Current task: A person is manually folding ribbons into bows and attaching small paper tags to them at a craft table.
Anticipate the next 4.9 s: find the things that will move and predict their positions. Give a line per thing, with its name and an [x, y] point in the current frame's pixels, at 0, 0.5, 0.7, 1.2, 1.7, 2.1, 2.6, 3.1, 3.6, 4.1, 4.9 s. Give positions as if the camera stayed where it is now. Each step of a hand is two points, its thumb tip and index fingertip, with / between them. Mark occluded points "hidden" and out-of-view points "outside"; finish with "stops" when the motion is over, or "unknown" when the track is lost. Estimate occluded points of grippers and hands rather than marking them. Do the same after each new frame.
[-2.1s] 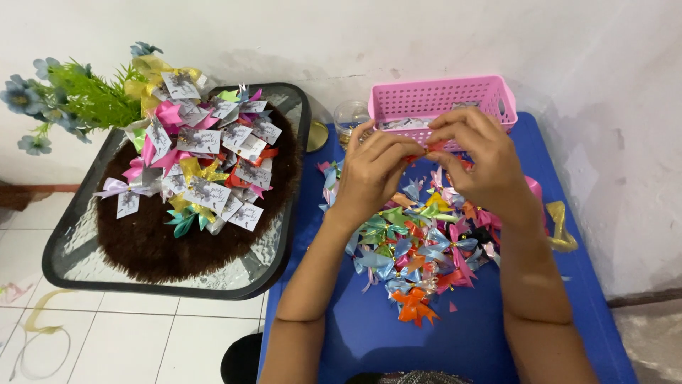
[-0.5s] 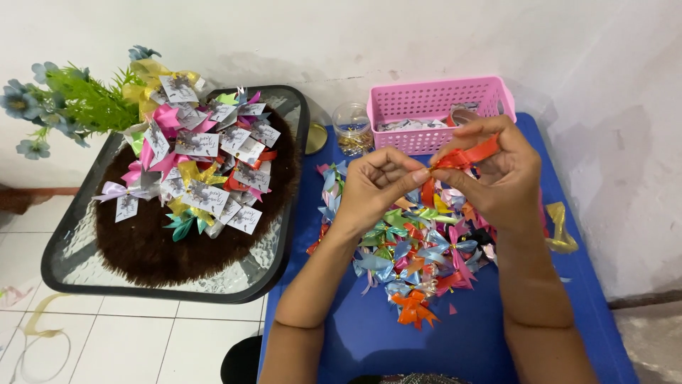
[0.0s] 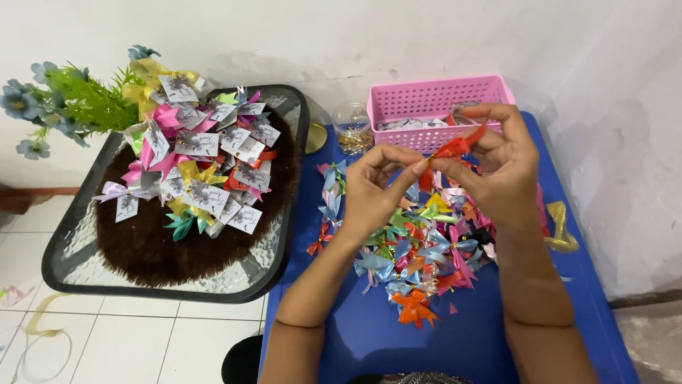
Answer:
red ribbon bow: [444, 154] [415, 153] [418, 163] [443, 172] [431, 155] [437, 165] [440, 156] [430, 155] [433, 148] [418, 150] [393, 132]
gold twist tie: [429, 158] [421, 153] [420, 153] [417, 153] [415, 152] [423, 161] [426, 163] [429, 166] [422, 148] [410, 143] [391, 134]
left hand: [427, 166]/[419, 161] [414, 155]/[416, 152] [426, 168]/[429, 154] [432, 182]/[434, 180] [414, 159]/[411, 148] [423, 167]/[425, 159] [430, 180]/[432, 142] [425, 162]/[420, 151] [419, 150]/[400, 152] [419, 148]/[416, 140] [385, 134]/[385, 132]
right hand: [433, 164]/[470, 108] [433, 160]/[431, 154] [443, 145]/[433, 156] [461, 170]/[455, 169] [443, 164]/[444, 115] [433, 173]/[428, 153] [433, 168]/[439, 162] [430, 160]/[434, 155] [426, 160]/[442, 106] [423, 156]/[435, 113] [430, 133]/[443, 95]

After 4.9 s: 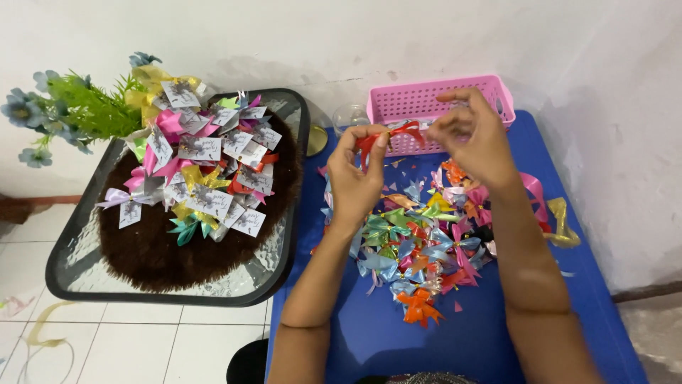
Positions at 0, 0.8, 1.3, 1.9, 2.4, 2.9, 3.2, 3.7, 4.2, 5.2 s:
red ribbon bow: [392, 133] [395, 132] [375, 127] [366, 117] [391, 128] [398, 127] [383, 116] [388, 117] [401, 124] [417, 149]
printed paper tag: hidden hidden [430, 83] [407, 158] [401, 164] [405, 162] [419, 142] [392, 144] [405, 145] [425, 163]
gold twist tie: [390, 135] [395, 137] [383, 134] [368, 130] [390, 145] [396, 145] [382, 133] [384, 133] [397, 141] [410, 144]
left hand: [384, 135]/[384, 133] [389, 138]/[388, 135] [373, 132]/[372, 132] [362, 131]/[360, 131] [384, 140]/[378, 133] [390, 141]/[384, 133] [377, 134]/[371, 128] [379, 134]/[373, 127] [388, 142]/[383, 133] [420, 158]/[415, 152]
right hand: [428, 134]/[440, 96] [399, 136]/[398, 126] [436, 84]/[435, 90] [436, 170]/[420, 154] [415, 153]/[425, 136] [417, 148]/[424, 133] [432, 132]/[432, 139] [396, 147]/[402, 143] [411, 140]/[422, 132] [417, 137]/[424, 138]

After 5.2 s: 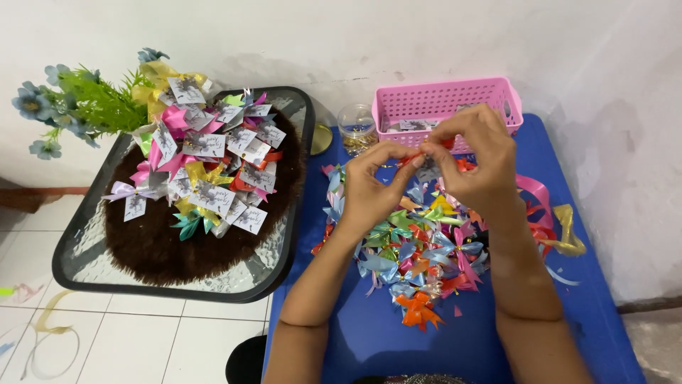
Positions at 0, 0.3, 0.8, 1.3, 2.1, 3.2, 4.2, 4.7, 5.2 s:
red ribbon bow: [420, 155] [413, 153] [406, 153] [397, 129] [201, 170] [207, 166] stops
printed paper tag: [427, 169] [422, 167] [414, 155] [399, 138] [210, 167] stops
pink satin ribbon: [536, 189] [536, 189] [536, 189] [536, 189] [536, 189] [519, 185] [467, 181] [438, 162] [460, 144]
left hand: [425, 161]/[420, 156] [416, 155]/[414, 149] [413, 155]/[415, 147] [400, 136]/[357, 97] [385, 149]/[379, 129] [382, 141]/[384, 129] [465, 200]/[460, 177] [430, 170]/[434, 162] [442, 187]/[450, 174]
right hand: [422, 140]/[429, 141] [421, 145]/[423, 144] [423, 141]/[424, 148] [416, 136]/[436, 101] [228, 152]/[224, 150] [506, 188]/[518, 179] [464, 153]/[475, 161] [442, 169]/[457, 121] [479, 122]/[502, 106]

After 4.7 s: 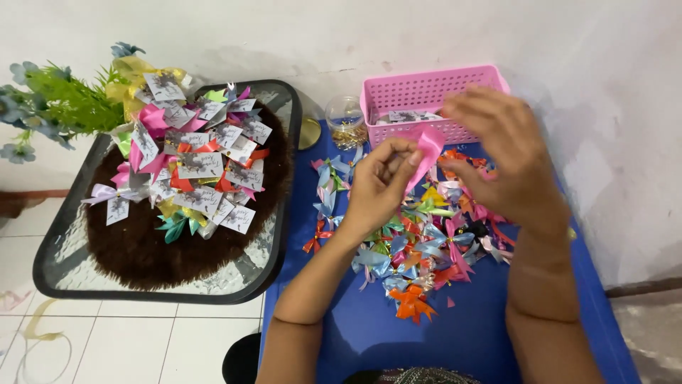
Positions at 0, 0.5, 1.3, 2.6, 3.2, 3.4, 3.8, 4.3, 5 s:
pink satin ribbon: [427, 151] [449, 132] [400, 140] [413, 135] [406, 129] [414, 122] [419, 133] stops
left hand: [420, 160]/[424, 152] [433, 177]/[440, 164] [410, 145]/[398, 133] [406, 148]/[398, 138] [407, 143]/[388, 130] [420, 145]/[394, 117] [430, 154]/[403, 121] [416, 146]/[388, 122] [418, 143]/[403, 131]
right hand: [432, 159]/[446, 109] [469, 109]/[491, 92] [410, 166]/[429, 102] [432, 158]/[439, 149] [414, 145]/[425, 139] [422, 136]/[435, 115] [439, 126]/[431, 111] [421, 143]/[428, 110] [420, 136]/[430, 106]

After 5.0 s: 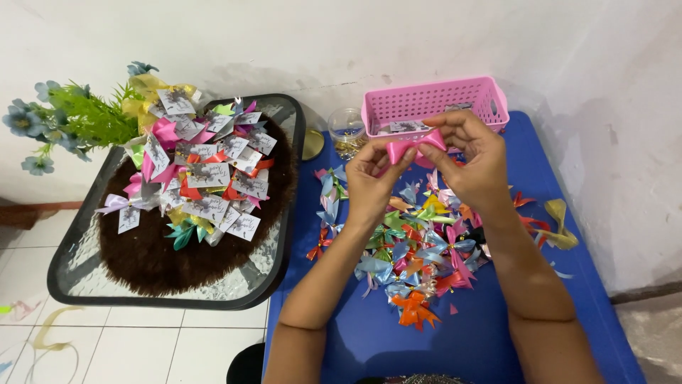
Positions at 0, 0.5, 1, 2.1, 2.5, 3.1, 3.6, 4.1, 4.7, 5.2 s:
pink satin ribbon: [415, 147] [414, 144] [412, 143] [350, 126] [357, 124] [375, 127] [352, 118] [380, 130] [366, 125] [386, 141]
gold twist tie: hidden hidden hidden hidden [367, 79] [380, 98] hidden hidden [370, 132] [388, 131]
left hand: [417, 152]/[403, 141] [417, 149]/[409, 142] [418, 144]/[411, 138] [349, 126]/[345, 122] [351, 129]/[351, 127] [362, 133]/[365, 131] [348, 122]/[345, 124] [372, 133]/[371, 132] [363, 131]/[361, 137] [394, 141]/[386, 143]
right hand: [418, 146]/[427, 118] [419, 146]/[428, 118] [421, 135]/[426, 114] [339, 118]/[336, 118] [380, 91]/[374, 68] [394, 96]/[396, 99] [351, 104]/[350, 100] [412, 102]/[408, 106] [380, 139]/[378, 149] [398, 120]/[394, 127]

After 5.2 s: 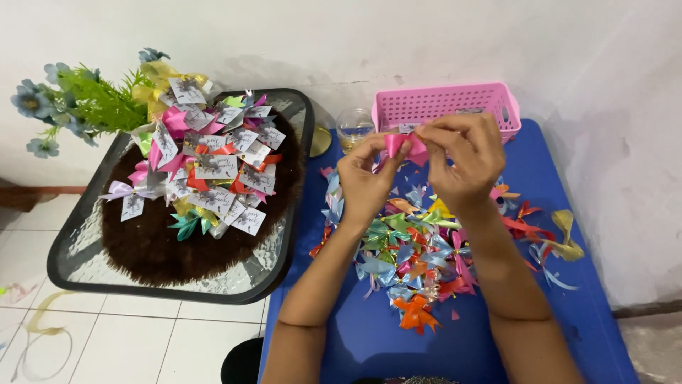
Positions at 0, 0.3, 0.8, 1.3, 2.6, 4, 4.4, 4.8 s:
pink satin ribbon: [406, 145] [405, 149] [403, 144] [422, 153] [387, 138] [399, 142] [399, 141] [391, 135]
gold twist tie: [410, 135] [411, 138] [412, 141] [414, 144] hidden [406, 160] [407, 161] [390, 140]
left hand: [413, 145]/[405, 147] [411, 149]/[406, 148] [414, 152]/[408, 143] [425, 163]/[421, 152] [382, 139]/[385, 138] [407, 140]/[405, 140] [412, 139]/[410, 140] [385, 138]/[387, 138]
right hand: [421, 125]/[417, 132] [420, 136]/[415, 143] [413, 148]/[407, 144] [444, 129]/[418, 126] [387, 155]/[396, 120] [411, 149]/[409, 138] [419, 144]/[410, 137] [405, 151]/[422, 140]

